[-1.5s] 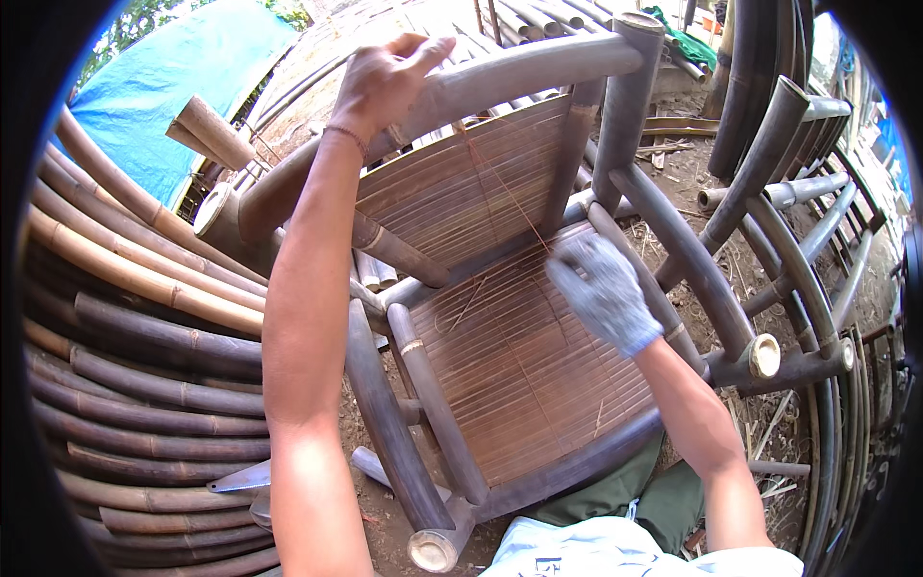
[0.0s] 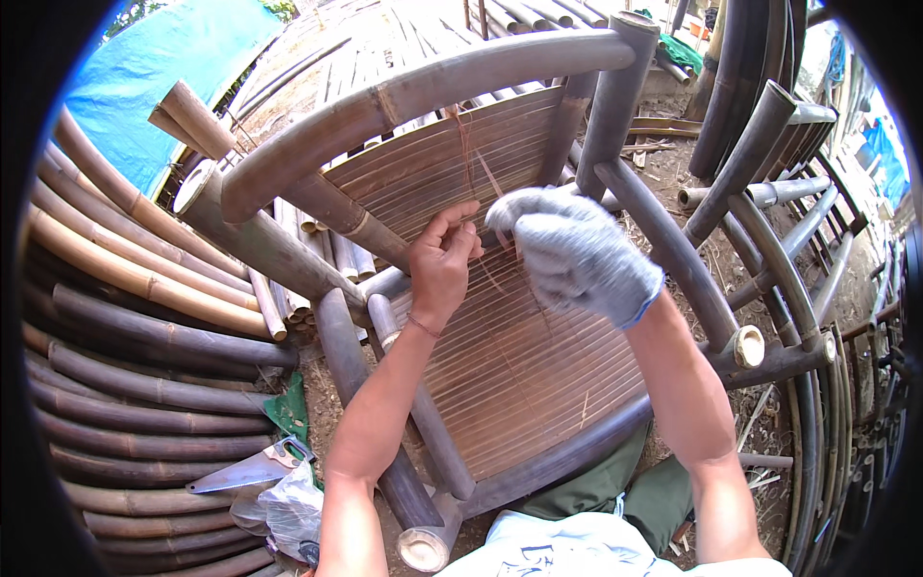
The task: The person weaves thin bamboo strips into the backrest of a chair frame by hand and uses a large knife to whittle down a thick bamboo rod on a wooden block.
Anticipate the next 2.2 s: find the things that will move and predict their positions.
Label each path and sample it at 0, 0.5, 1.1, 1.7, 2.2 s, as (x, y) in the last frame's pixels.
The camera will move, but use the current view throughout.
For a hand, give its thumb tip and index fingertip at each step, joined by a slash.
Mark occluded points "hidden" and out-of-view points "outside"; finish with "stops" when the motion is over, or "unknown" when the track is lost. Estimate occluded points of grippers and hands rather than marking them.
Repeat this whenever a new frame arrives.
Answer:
thin reddish-brown bamboo strip: (487, 195) (502, 200) (487, 130) (510, 141) (594, 177)
left hand: (474, 222)/(481, 209) (534, 223)/(546, 214) (489, 47)/(468, 78) (486, 37)/(460, 67) (502, 38)/(473, 65)
right hand: (533, 216)/(512, 219) (578, 161)/(586, 139) (517, 142)/(537, 135) (524, 154)/(518, 150) (732, 263)/(737, 248)

